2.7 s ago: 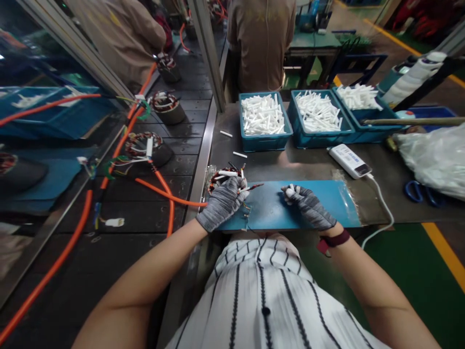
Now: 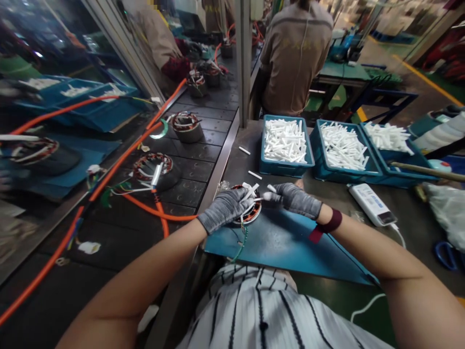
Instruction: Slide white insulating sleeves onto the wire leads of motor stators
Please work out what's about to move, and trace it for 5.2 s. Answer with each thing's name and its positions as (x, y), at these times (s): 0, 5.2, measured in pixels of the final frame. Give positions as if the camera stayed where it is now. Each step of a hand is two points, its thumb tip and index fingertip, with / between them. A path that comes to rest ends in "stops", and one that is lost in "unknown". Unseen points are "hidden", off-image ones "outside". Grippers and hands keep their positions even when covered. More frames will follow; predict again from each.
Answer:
motor stator with wire leads: (243, 206) (254, 218)
handful of white insulating sleeves: (270, 193) (267, 207)
right hand: (265, 195)/(272, 201) (272, 217)/(264, 211)

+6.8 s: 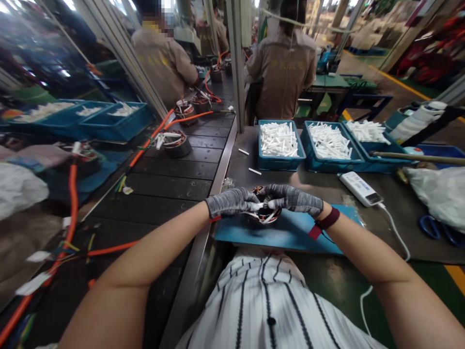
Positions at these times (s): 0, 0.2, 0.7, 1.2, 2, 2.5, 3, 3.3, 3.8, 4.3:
motor stator with wire leads: (263, 207) (263, 206) (262, 209) (260, 207) (251, 198) (246, 194) (247, 193) (233, 196) (229, 206) (228, 205)
handful of white insulating sleeves: (272, 204) (269, 202) (261, 205) (254, 208) (274, 184) (258, 205) (271, 205) (272, 189) (238, 160) (241, 169)
single white insulating sleeve: (243, 151) (243, 151) (243, 151) (243, 151) (243, 151) (243, 151) (243, 151) (243, 151) (240, 151) (236, 163)
left hand: (260, 208)/(259, 212) (263, 207)/(257, 212) (268, 203)/(259, 205) (238, 211)/(237, 207) (246, 203)/(252, 193) (247, 201)/(250, 200) (253, 202)/(258, 197) (233, 184)/(235, 186) (241, 219)/(241, 213) (242, 216)/(243, 215)

